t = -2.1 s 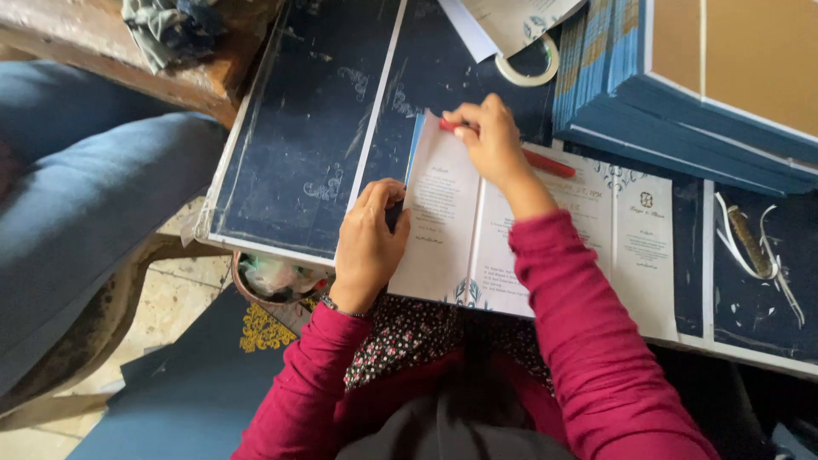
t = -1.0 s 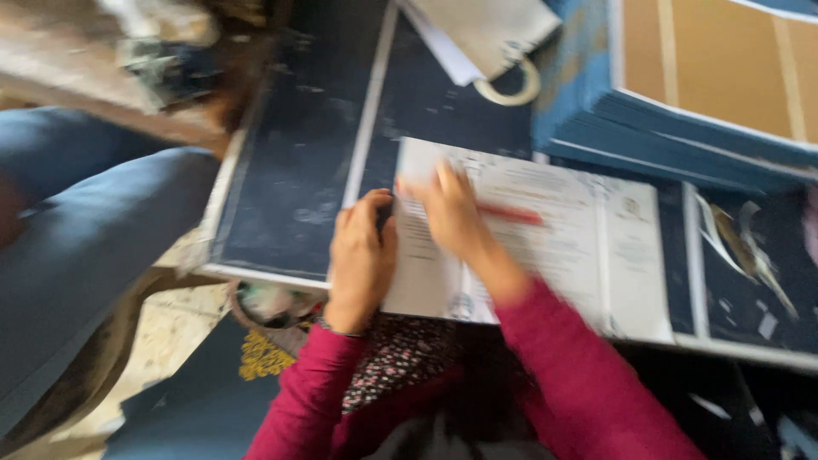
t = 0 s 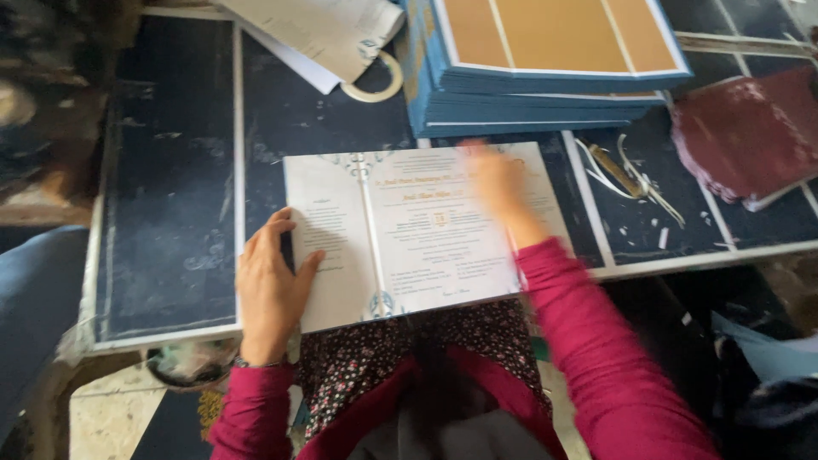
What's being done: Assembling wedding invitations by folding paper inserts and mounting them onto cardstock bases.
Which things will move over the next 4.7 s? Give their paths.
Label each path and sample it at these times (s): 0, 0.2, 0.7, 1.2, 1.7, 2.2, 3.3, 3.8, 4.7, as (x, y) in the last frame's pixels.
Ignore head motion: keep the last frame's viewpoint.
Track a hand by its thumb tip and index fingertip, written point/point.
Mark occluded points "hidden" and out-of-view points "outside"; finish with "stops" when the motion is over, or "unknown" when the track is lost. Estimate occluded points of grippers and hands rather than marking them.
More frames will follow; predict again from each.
red pen-shaped creasing tool: (470, 151) (544, 194) (282, 169) (385, 308) (334, 323) (442, 297) (616, 274) (628, 247) (615, 281)
left hand: (320, 258)/(293, 228) (322, 256)/(297, 227) (242, 248)/(244, 231) (345, 267)/(312, 217) (354, 274)/(319, 221) (351, 273)/(329, 221) (359, 275)/(331, 223) (359, 273)/(330, 218) (316, 226)/(288, 205)
right hand: (468, 164)/(462, 159) (541, 151)/(541, 145) (295, 181)/(279, 170) (393, 326)/(381, 311) (348, 351)/(328, 325) (435, 320)/(437, 303) (619, 285)/(617, 262) (582, 231)/(569, 218) (613, 289)/(608, 278)

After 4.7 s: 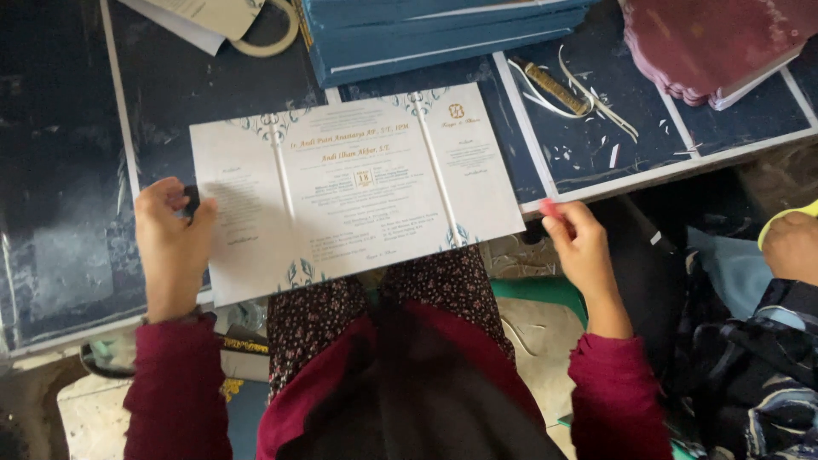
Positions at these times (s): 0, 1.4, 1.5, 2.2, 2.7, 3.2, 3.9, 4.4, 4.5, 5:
red pen-shaped creasing tool: (551, 211) (438, 225) (450, 218) (493, 194) (525, 176) (531, 173) (532, 173) (528, 147) (501, 128) (476, 98)
white invitation mounted on blue card: (358, 189) outside outside outside (143, 406) stops
blue-edged brown cardstock base: outside outside outside outside outside outside outside (351, 174) (348, 173) (337, 169)
left hand: (208, 200)/(176, 183) outside outside outside (148, 380)/(155, 368) outside (323, 86)/(317, 67) (364, 260)/(347, 217) (401, 253)/(384, 192) (417, 243)/(394, 176)
right hand: (548, 220)/(544, 208) (411, 233)/(422, 236) unknown

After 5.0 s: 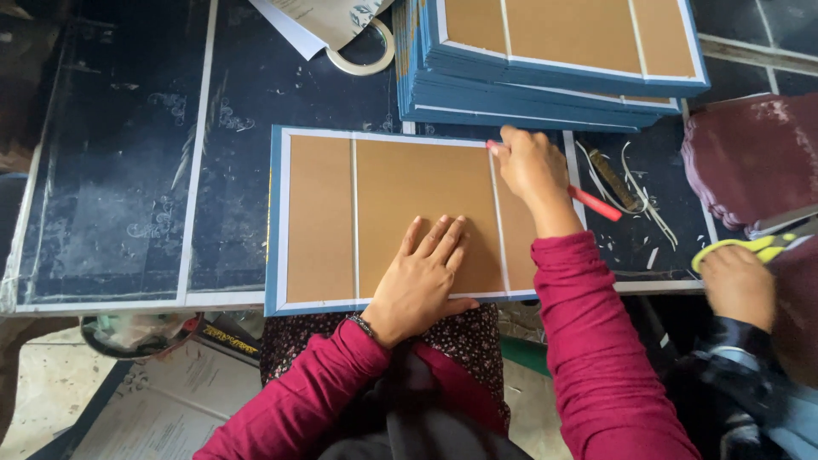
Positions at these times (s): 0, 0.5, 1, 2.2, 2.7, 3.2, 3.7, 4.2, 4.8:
red pen-shaped creasing tool: (557, 184) (594, 333) (590, 321) (458, 253) (425, 169) (475, 236) (549, 276) (548, 276) (426, 327)
white printed paper insert: (332, 15) (332, 15) (332, 15) (332, 15) (332, 15) (332, 15) outside (229, 221) (252, 235)
left hand: (473, 309)/(468, 239) (478, 293)/(472, 232) (454, 302)/(453, 231) (354, 319)/(350, 256) (352, 332)/(348, 260) (328, 111)/(325, 89) (286, 14)/(282, 9) (272, 281)/(236, 220) (190, 322)/(162, 219)
right hand: (498, 151)/(505, 155) (529, 293)/(544, 303) (521, 278)/(532, 285) (383, 221)/(401, 228) (357, 139)/(359, 139) (405, 218)/(428, 203) (493, 237)/(520, 244) (496, 233)/(521, 244) (397, 288)/(394, 281)

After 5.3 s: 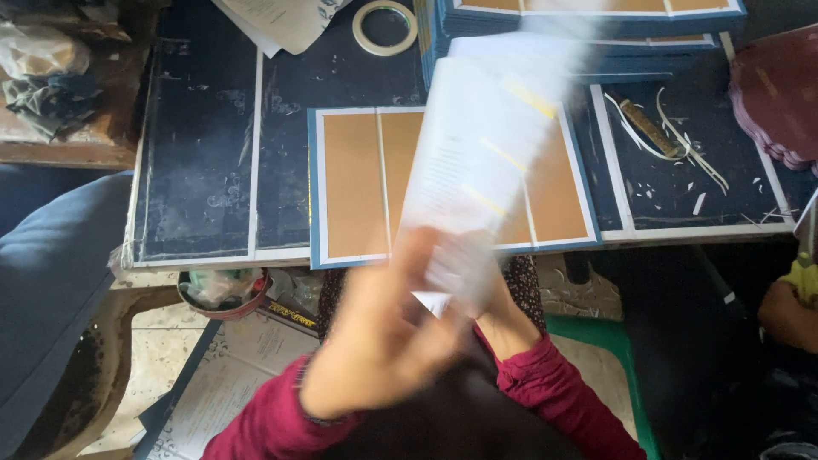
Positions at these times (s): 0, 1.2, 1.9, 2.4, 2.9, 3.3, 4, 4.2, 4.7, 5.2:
red pen-shaped creasing tool: hidden (640, 275) (646, 247) (642, 239) (638, 233) (638, 233) (633, 243) (630, 247) stops
white printed paper insert: (486, 153) (468, 161) (483, 160) (444, 172) (442, 174) (445, 174) (450, 179) (447, 177) (437, 190) (448, 189)
left hand: (470, 318)/(471, 233) (314, 248)/(309, 251) (307, 249)/(313, 240) (315, 250)/(308, 253) (313, 249)/(305, 253) (310, 251)/(307, 252) (463, 237)/(448, 167) (515, 219)/(505, 151) (582, 171)/(569, 116) (559, 173)/(538, 119)
right hand: (440, 265)/(454, 266) (632, 227)/(641, 227) (617, 229)/(631, 219) (598, 233)/(609, 232) (596, 234)/(604, 234) (594, 234)/(607, 235) (598, 231)/(599, 226) (594, 235)/(595, 222) (591, 239)/(595, 219) (593, 246)/(600, 231)

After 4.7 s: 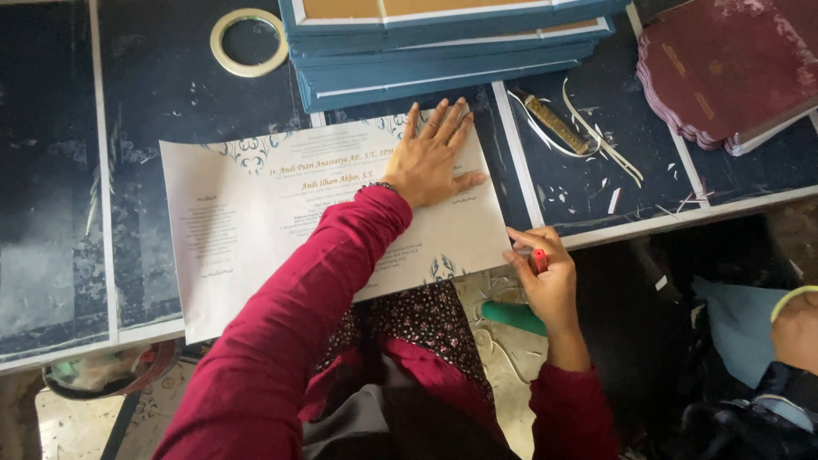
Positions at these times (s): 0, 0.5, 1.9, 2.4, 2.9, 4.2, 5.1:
red pen-shaped creasing tool: (539, 262) (544, 252) (516, 366) (463, 298) (461, 299) (465, 343) (406, 272)
white printed paper insert: (339, 217) (358, 210) (344, 215) stops
left hand: (488, 179)/(470, 118) (463, 186)/(436, 127) (398, 302)/(375, 229) (431, 272)/(402, 200) (429, 271)/(400, 199) (212, 259)/(148, 223) (160, 287)/(155, 263)
right hand: (505, 252)/(506, 230) (514, 254)/(518, 238) (490, 304)/(495, 272) (433, 241)/(429, 219) (430, 243)/(431, 220) (446, 294)/(443, 266) (387, 227)/(384, 200)

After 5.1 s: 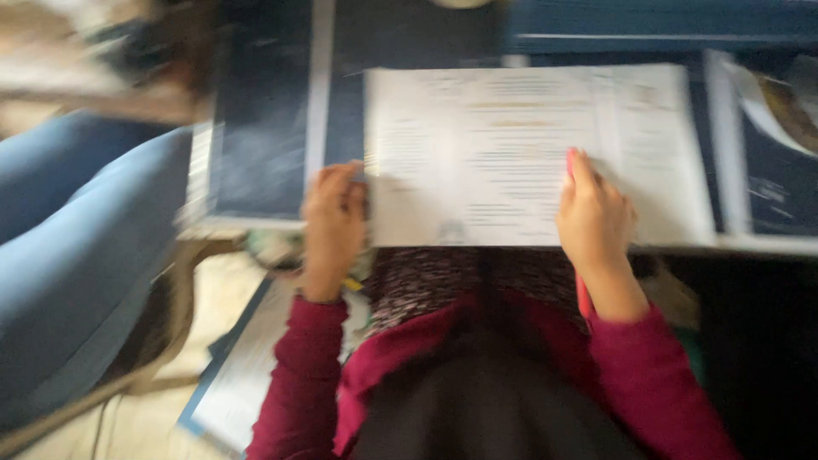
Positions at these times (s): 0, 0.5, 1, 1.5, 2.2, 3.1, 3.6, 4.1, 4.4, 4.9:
red pen-shaped creasing tool: (576, 233) (537, 240) (536, 239) (504, 297) (475, 144) (466, 319) (458, 303) (459, 218) (489, 82) (512, 212)
left hand: (358, 189)/(361, 167) (400, 251)/(379, 225) (412, 197)/(399, 200) (379, 215)/(369, 216) (376, 215)/(366, 220) (406, 254)/(374, 199) (407, 252)/(377, 197) (410, 252)/(379, 196) (403, 251)/(378, 197) (394, 169)/(367, 138)
right hand: (571, 183)/(573, 155) (522, 193)/(523, 167) (524, 195)/(525, 167) (488, 234)/(483, 218) (455, 87)/(454, 82) (457, 265)/(458, 239) (452, 246)/(456, 219) (454, 166)/(451, 133) (490, 89)/(481, 78) (523, 230)/(513, 208)

